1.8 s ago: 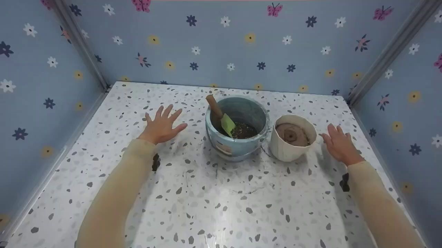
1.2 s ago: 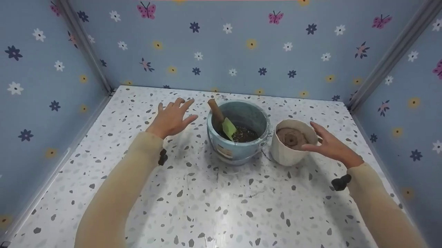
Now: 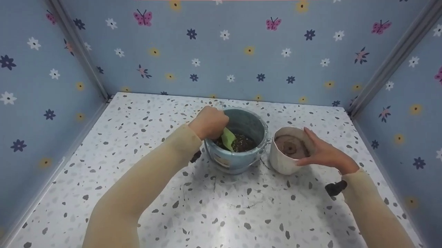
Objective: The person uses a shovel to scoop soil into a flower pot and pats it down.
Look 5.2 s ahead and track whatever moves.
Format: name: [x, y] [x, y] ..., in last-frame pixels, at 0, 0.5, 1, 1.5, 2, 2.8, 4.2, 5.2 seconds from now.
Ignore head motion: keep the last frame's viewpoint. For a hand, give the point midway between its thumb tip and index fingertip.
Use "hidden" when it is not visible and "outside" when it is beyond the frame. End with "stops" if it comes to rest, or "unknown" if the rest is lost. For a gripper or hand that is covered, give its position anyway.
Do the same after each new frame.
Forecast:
small green shovel with wooden handle: [224, 131] [232, 131] [231, 136] [231, 134] [228, 131] [232, 119] [274, 129] [279, 130]
left hand: [214, 123] [219, 124] [221, 132] [222, 132] [218, 130] [221, 118] [264, 124] [269, 125]

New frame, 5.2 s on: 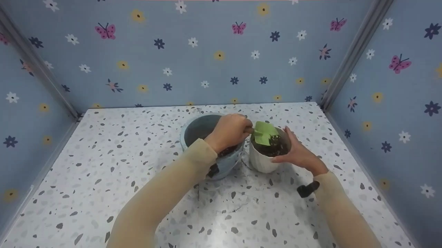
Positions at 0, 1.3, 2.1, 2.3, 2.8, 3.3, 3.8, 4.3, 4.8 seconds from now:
small green shovel with wooden handle: [256, 131] [215, 120] [197, 128] [199, 133] [204, 137] [206, 140] [210, 140] [208, 137] [205, 135]
left hand: [245, 128] [200, 117] [186, 121] [190, 123] [191, 132] [194, 137] [201, 137] [199, 136] [196, 134]
right hand: [274, 138] [261, 136] unknown

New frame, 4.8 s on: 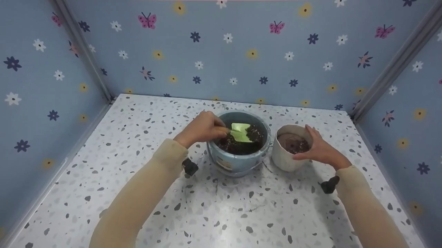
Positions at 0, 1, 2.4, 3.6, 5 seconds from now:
small green shovel with wooden handle: [232, 131] [244, 115] [277, 121] [282, 121] [265, 113]
left hand: [223, 129] [235, 115] [267, 120] [274, 117] [252, 108]

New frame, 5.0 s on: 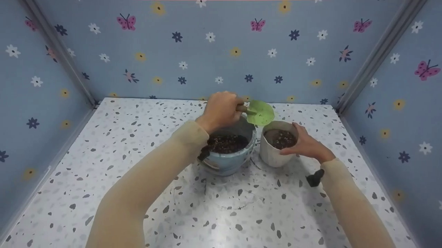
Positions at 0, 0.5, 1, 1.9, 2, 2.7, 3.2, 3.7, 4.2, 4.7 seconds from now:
small green shovel with wooden handle: [248, 110] [230, 104] [217, 111] [225, 123] [225, 126] [222, 131] [221, 135] [220, 134] [219, 132] [213, 128]
left hand: [235, 106] [217, 100] [211, 101] [222, 112] [222, 114] [212, 125] [210, 129] [209, 131] [208, 129] [202, 127]

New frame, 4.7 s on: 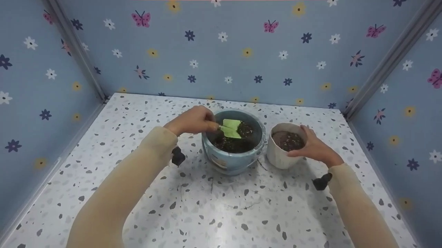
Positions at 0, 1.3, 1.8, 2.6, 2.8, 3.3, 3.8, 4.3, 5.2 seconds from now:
small green shovel with wooden handle: [224, 127] [258, 117] [266, 119] [266, 118] [265, 118] [267, 117] [263, 115] [247, 111] [223, 123]
left hand: [212, 125] [247, 116] [255, 118] [256, 114] [256, 113] [255, 111] [250, 108] [232, 105] [216, 111]

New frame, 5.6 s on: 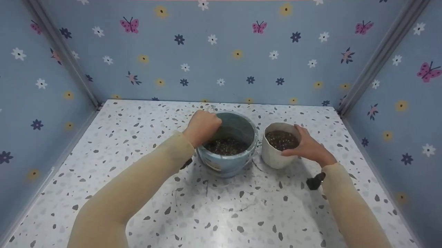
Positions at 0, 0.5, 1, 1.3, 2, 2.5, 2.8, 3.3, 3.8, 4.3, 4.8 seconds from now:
small green shovel with wooden handle: [212, 134] [211, 135] [211, 137] [211, 138] [213, 141] [217, 143] [221, 142] [220, 140] [220, 137] [218, 132] [218, 126]
left hand: [207, 121] [206, 122] [204, 128] [204, 130] [202, 139] [209, 140] [212, 140] [213, 137] [212, 134] [210, 129] [209, 123]

